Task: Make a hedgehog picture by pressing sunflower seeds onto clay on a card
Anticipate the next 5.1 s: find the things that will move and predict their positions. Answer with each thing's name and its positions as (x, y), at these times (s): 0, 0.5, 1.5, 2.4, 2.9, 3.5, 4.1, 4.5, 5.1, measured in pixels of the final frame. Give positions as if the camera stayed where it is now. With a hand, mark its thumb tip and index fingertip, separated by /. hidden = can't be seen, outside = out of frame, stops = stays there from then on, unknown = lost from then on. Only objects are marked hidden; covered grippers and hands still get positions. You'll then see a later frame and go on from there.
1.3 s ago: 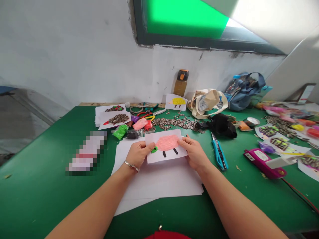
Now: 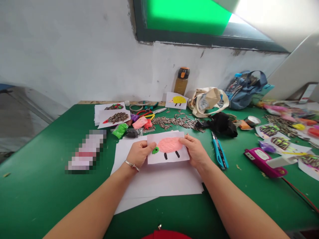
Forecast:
white card with pink clay hedgehog: (167, 147) (167, 146) (167, 146) (161, 150) (158, 150) stops
dark sunflower seed: hidden hidden hidden hidden hidden (177, 144) (174, 139) (158, 145) (159, 145)
left hand: (158, 144)/(153, 151) (158, 143)/(153, 151) (157, 143)/(151, 151) (146, 141)/(147, 138) (157, 153)/(156, 152) (155, 155)/(156, 147) (156, 155)/(155, 153) (158, 158)/(158, 154) (160, 158)/(158, 155)
right hand: (179, 138)/(180, 142) (180, 138)/(183, 143) (181, 138)/(183, 143) (175, 144)/(177, 152) (178, 144)/(173, 142) (180, 144)/(176, 148) (177, 141)/(175, 142) (162, 146)/(160, 146) (163, 145)/(160, 146)

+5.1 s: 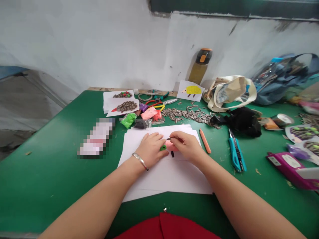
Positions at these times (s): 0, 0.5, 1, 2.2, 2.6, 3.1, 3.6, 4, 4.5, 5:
left hand: (168, 152)/(166, 148) (167, 151)/(165, 148) (167, 152)/(164, 148) (167, 152)/(165, 148) (168, 152)/(165, 148) (164, 146)/(165, 144) (163, 149)/(162, 153) (163, 149)/(161, 153) (163, 149)/(161, 152) (163, 147)/(162, 149)
right hand: (173, 139)/(169, 140) (170, 143)/(168, 146) (170, 142)/(169, 147) (169, 142)/(168, 148) (171, 141)/(169, 141) (173, 140)/(173, 145) (172, 141)/(172, 147) (171, 143)/(171, 149) (172, 143)/(171, 149) (183, 129)/(178, 131)

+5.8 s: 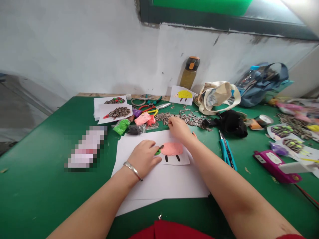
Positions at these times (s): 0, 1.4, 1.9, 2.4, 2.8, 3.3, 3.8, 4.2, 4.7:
right hand: (172, 124)/(169, 125) (163, 149)/(162, 151) (163, 150)/(161, 151) (164, 149)/(164, 152) (164, 149)/(163, 151) (163, 149)/(163, 152) (168, 147)/(165, 151) stops

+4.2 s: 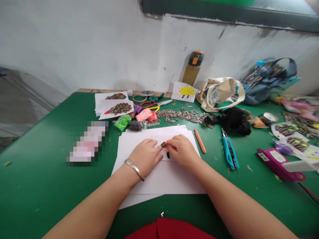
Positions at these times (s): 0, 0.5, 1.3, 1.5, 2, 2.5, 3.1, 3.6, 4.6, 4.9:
dark sunflower seed: hidden hidden hidden hidden hidden hidden hidden (175, 117) (164, 148) (164, 147)
left hand: (162, 154)/(161, 153) (163, 157)/(162, 152) (162, 156)/(163, 151) (161, 154)/(158, 154) (161, 155)/(158, 155) (161, 155)/(158, 155) (157, 152)/(157, 153) (155, 150)/(155, 154) (156, 153)/(154, 156) (156, 153)/(154, 156)
right hand: (167, 145)/(165, 148) (168, 144)/(166, 147) (178, 135)/(172, 137) (178, 126)/(173, 128) (176, 126)/(171, 127) (178, 127)/(172, 124) (178, 125)/(174, 125) (178, 119)/(173, 120) (167, 147)/(164, 151) (167, 147)/(162, 149)

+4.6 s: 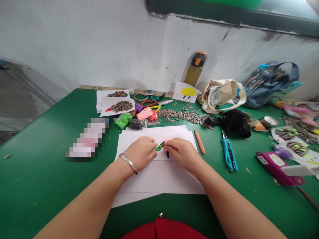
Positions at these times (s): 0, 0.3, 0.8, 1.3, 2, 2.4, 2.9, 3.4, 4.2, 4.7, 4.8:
left hand: (155, 152)/(153, 155) (155, 152)/(153, 155) (156, 153)/(154, 155) (157, 154)/(155, 155) (159, 154)/(158, 154) (159, 155)/(160, 154) (161, 157)/(161, 153) (162, 158)/(162, 155) stops
right hand: (167, 147)/(164, 151) (167, 147)/(162, 149) (166, 147)/(161, 149) (166, 147)/(163, 151) (165, 147)/(163, 148) (167, 147)/(165, 150) (166, 146)/(165, 150) (169, 147)/(171, 151) (174, 144)/(174, 150) (189, 138)/(186, 145) (183, 141)/(183, 149)

